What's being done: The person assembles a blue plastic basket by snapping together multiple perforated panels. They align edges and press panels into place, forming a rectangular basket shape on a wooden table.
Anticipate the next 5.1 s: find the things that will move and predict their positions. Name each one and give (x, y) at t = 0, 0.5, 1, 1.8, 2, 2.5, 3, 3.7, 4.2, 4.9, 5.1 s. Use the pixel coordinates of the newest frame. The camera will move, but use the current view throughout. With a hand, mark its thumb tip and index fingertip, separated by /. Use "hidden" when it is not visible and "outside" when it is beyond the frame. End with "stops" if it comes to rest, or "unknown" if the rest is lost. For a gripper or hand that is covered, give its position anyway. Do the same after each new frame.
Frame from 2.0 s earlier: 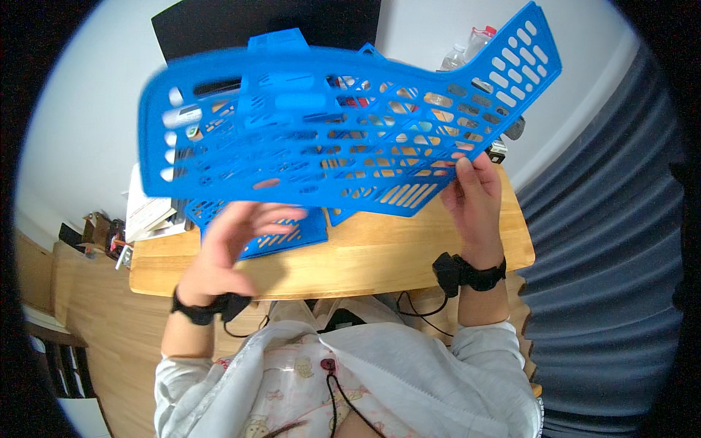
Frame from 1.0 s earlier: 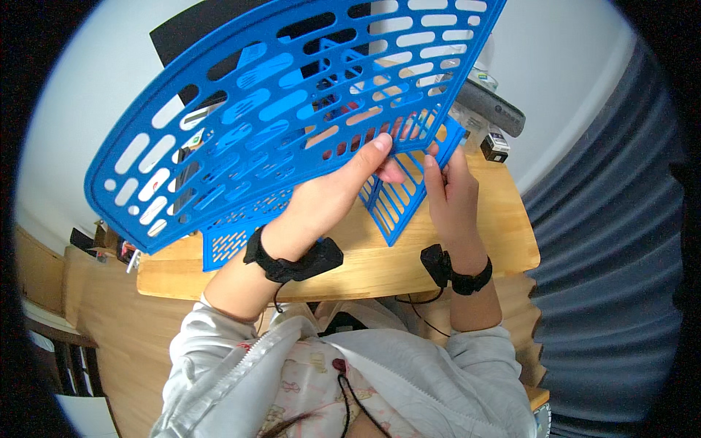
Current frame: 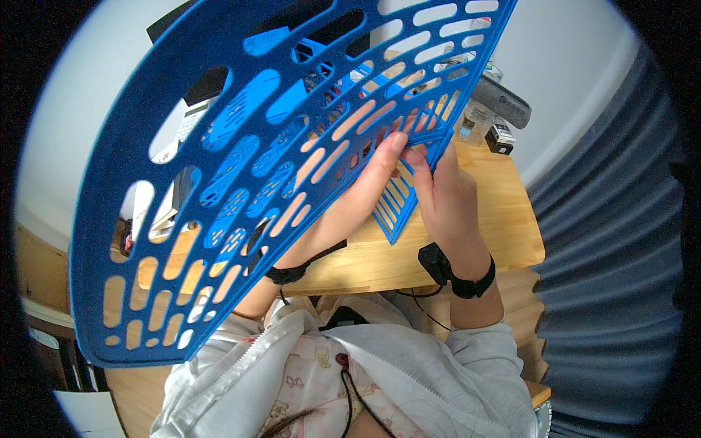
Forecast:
blue L-shaped perforated side panel: (296, 137) (299, 136) (301, 156) (351, 137) (346, 136) (370, 162) (364, 170) (356, 174) (350, 177) stops
blue rectangular slotted panel: (392, 192) (370, 101) (356, 93) (319, 59) (324, 56) (342, 90) (335, 90) (332, 111) (339, 110) (346, 110) (346, 112)
left hand: (395, 136)/(400, 113) (422, 152)/(414, 130) (411, 150)/(401, 142) (401, 171)/(400, 150) (403, 167)/(408, 149) (391, 193)/(394, 171) (276, 300)/(288, 225) (251, 223)/(240, 178) (252, 263)/(251, 238) (242, 247)/(236, 242) (245, 250)/(239, 245)
right hand: (409, 160)/(428, 152) (407, 153)/(424, 149) (397, 156)/(416, 150) (471, 64)/(444, 52) (469, 25)/(431, 22) (447, 82)/(420, 67) (435, 100)/(412, 84) (430, 103)/(407, 91) (442, 89)/(420, 77) (469, 71)/(441, 56) (455, 78)/(428, 62)

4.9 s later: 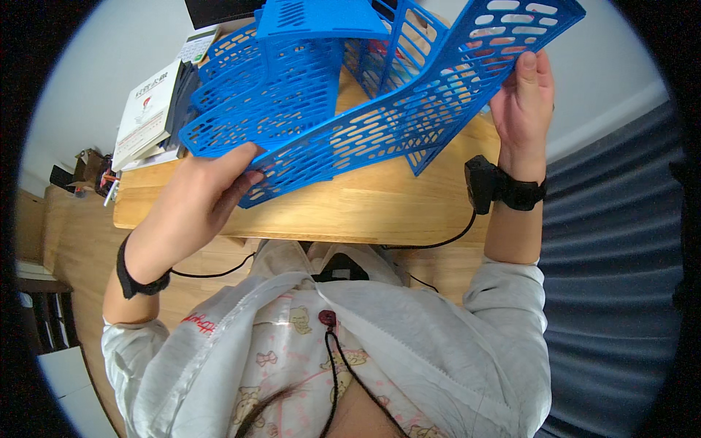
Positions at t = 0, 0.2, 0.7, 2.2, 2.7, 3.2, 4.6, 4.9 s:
blue L-shaped perforated side panel: (411, 120) (407, 123) (414, 118) (411, 115) (406, 119) (410, 125) (419, 130) (433, 125)
blue rectangular slotted panel: (400, 53) (398, 54) (396, 56) (392, 56) (385, 55) (392, 62) (396, 62) (405, 64)
left hand: (254, 177)/(248, 171) (256, 182)/(250, 175) (262, 182)/(258, 174) (268, 190)/(272, 174) (266, 188)/(276, 170) (269, 186)/(280, 168) (505, 33)/(511, 0) (509, 48)/(506, 22)
right hand: (535, 60)/(511, 36) (521, 60)/(496, 36) (542, 51)/(522, 23) (524, 29)/(499, 23) (514, 22)/outside (491, 25)/(508, 22) (503, 35)/(494, 13) (497, 64)/(469, 37)

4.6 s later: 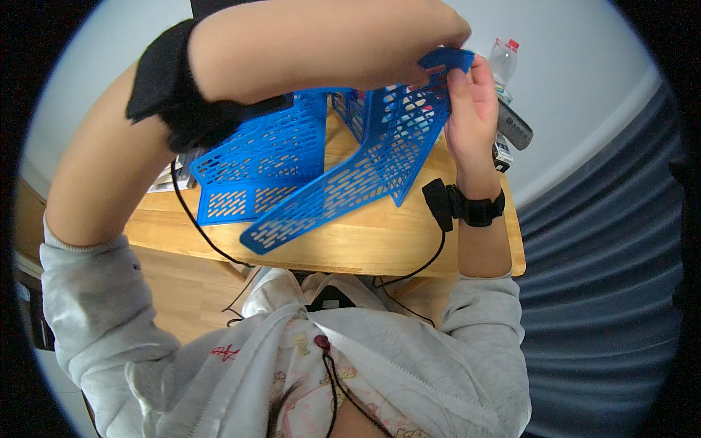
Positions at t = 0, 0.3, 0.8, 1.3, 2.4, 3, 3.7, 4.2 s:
blue L-shaped perforated side panel: (378, 170) (384, 165) (387, 170) (375, 178) (380, 172) (388, 173) (417, 186) (483, 184)
blue rectangular slotted panel: (361, 112) (370, 114) (369, 119) (368, 147) (365, 127) (374, 122) (408, 138) (423, 149)
left hand: (430, 76)/(438, 43) (447, 86)/(446, 62) (442, 97)/(448, 76) (423, 110)/(429, 88) (437, 113)/(434, 108) (432, 104)/(426, 101) (513, 102)/(495, 122) (477, 117)/(481, 108)
right hand: (456, 72)/(450, 52) (460, 99)/(435, 78) (453, 89)/(428, 77) (442, 82)/(417, 68) (462, 80)/(428, 71) (462, 79)/(442, 69) (499, 77)/(484, 96) (528, 125)/(526, 118)

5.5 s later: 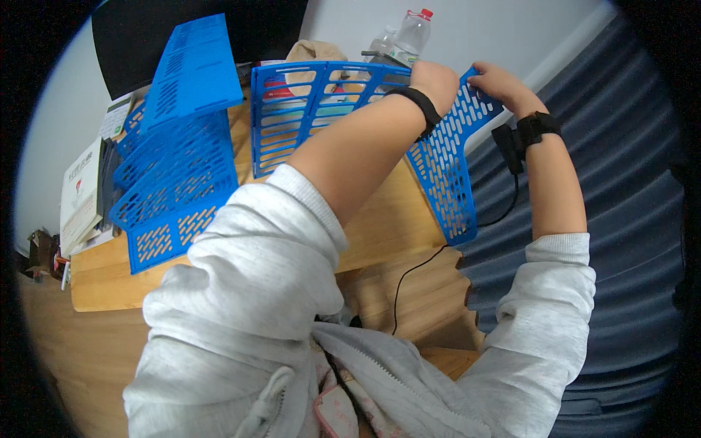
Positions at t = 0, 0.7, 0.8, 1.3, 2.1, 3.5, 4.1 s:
blue L-shaped perforated side panel: (447, 159) (451, 158) (450, 156) (434, 161) (435, 163) (434, 166) (432, 161)
right hand: (468, 79)/(468, 70) (472, 84)/(474, 81) (468, 84)/(471, 79) (455, 91)/(459, 79) (446, 87)/(443, 67) (449, 90)/(449, 84) (448, 98)/(448, 90)

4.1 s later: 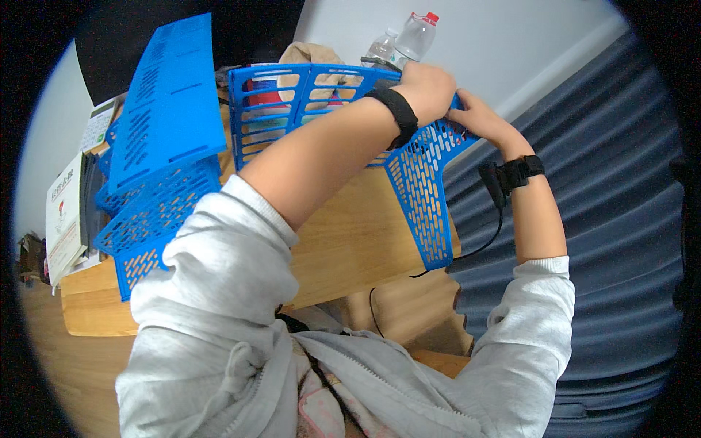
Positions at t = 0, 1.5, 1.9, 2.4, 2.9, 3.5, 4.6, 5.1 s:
blue L-shaped perforated side panel: (422, 175) (423, 228) (422, 246) (442, 219) (423, 173) (411, 167) stops
blue rectangular slotted panel: (305, 101) (343, 147) (323, 151) (357, 142) (339, 104) (329, 104) (322, 91) (322, 91)
left hand: (436, 93)/(433, 90) (324, 294)/(340, 256) (279, 347)/(295, 300) (260, 282)/(273, 250) (288, 249)/(300, 219) (304, 251)/(313, 224) unknown
right hand: (443, 109)/(444, 98) (487, 130)/(487, 119) (508, 128)/(507, 120) (492, 122)/(493, 114) (455, 94)/(459, 90) (444, 89)/(434, 78) (442, 411)/(338, 353) (325, 341)/(210, 276)

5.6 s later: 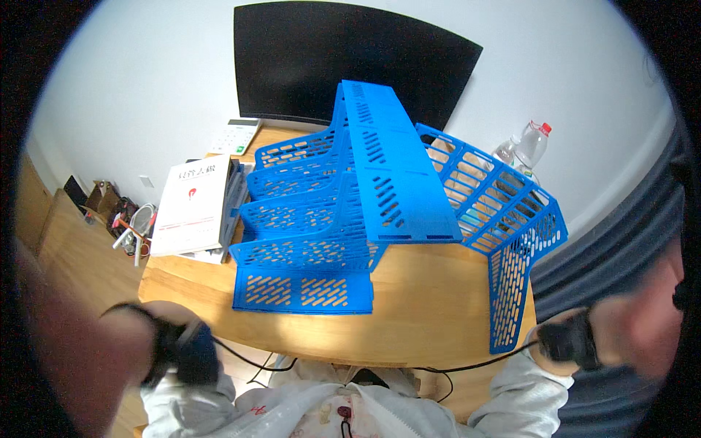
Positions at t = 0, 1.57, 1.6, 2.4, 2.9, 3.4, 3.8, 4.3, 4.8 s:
long narrow blue panel with diagonal slits: (392, 155) (380, 150) (380, 151) (389, 166) (392, 167) (406, 175) (403, 176) (409, 186) (409, 190)
blue basket base with dividers: (305, 219) (300, 218) (299, 218) (292, 222) (294, 222) (304, 235) (306, 247) stops
right hand: (504, 311)/(479, 209) (424, 223)/(400, 187) (427, 225)/(399, 188) (422, 169)/(398, 172) (427, 176)/(398, 179) (454, 198)/(425, 184) (426, 142)/(402, 152) (423, 157)/(410, 160) (432, 158)/(406, 164)

